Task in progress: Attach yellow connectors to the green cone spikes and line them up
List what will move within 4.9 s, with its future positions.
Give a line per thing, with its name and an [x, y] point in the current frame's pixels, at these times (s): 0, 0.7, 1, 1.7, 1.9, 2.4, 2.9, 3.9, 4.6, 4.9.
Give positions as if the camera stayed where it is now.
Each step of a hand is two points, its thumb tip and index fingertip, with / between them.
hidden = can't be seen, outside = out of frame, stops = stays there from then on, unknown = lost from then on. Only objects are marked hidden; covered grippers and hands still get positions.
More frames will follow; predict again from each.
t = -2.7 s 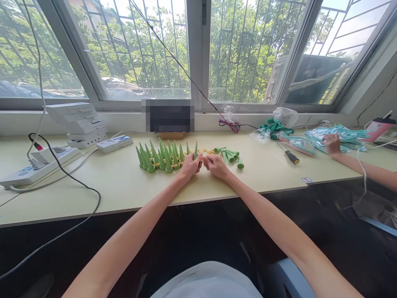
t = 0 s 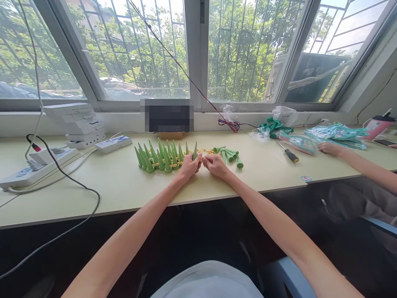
green cone spike: [195, 152] [195, 151] [201, 152] [205, 156] [209, 154] [209, 149] [196, 150] [196, 156] stops
left hand: [204, 154]/[199, 160] [203, 150]/[199, 159] [202, 150]/[202, 161] [207, 155]/[206, 166] [207, 156]/[206, 166] [210, 165]/[203, 172] [209, 171]/[203, 176] [207, 159]/[199, 155] [205, 161]/[199, 158] [205, 161]/[199, 159]
right hand: [202, 158]/[208, 167] [203, 155]/[207, 164] [204, 154]/[204, 155] [206, 152]/[209, 158] [206, 151]/[210, 157] [218, 137]/[218, 143] [196, 139]/[199, 144] [195, 142]/[203, 149] stops

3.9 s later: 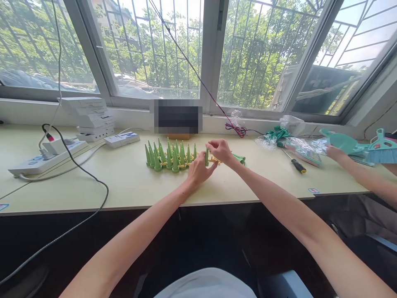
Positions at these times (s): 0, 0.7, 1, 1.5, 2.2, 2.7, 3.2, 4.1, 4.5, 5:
left hand: [216, 161]/[208, 157] [214, 164]/[209, 160] [214, 164]/[208, 161] [213, 163]/[208, 161] [217, 164]/[211, 157] [215, 172]/[211, 175] stops
right hand: [207, 144]/[214, 151] [205, 145]/[213, 153] [205, 146]/[212, 153] [205, 146]/[211, 153] [211, 141]/[216, 149] [205, 140]/[208, 146] [200, 147]/[201, 152] [227, 153]/[227, 152] [227, 156]/[227, 153] [228, 157]/[227, 154]

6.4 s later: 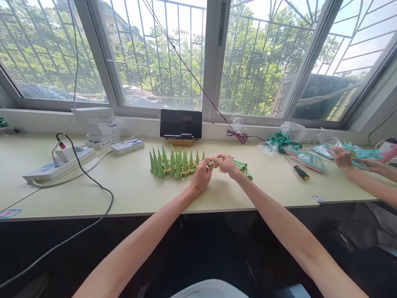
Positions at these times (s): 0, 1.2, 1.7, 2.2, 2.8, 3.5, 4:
left hand: [214, 164]/[215, 163] [214, 169]/[213, 171] [215, 170]/[213, 171] [216, 168]/[214, 171] [212, 163]/[211, 168] [211, 161]/[208, 166] [213, 164]/[211, 165]
right hand: [212, 158]/[215, 161] [225, 165]/[220, 164] [225, 167]/[220, 165] [224, 167]/[221, 165] [223, 163]/[219, 161] [217, 166]/[214, 167] [217, 166]/[215, 167]

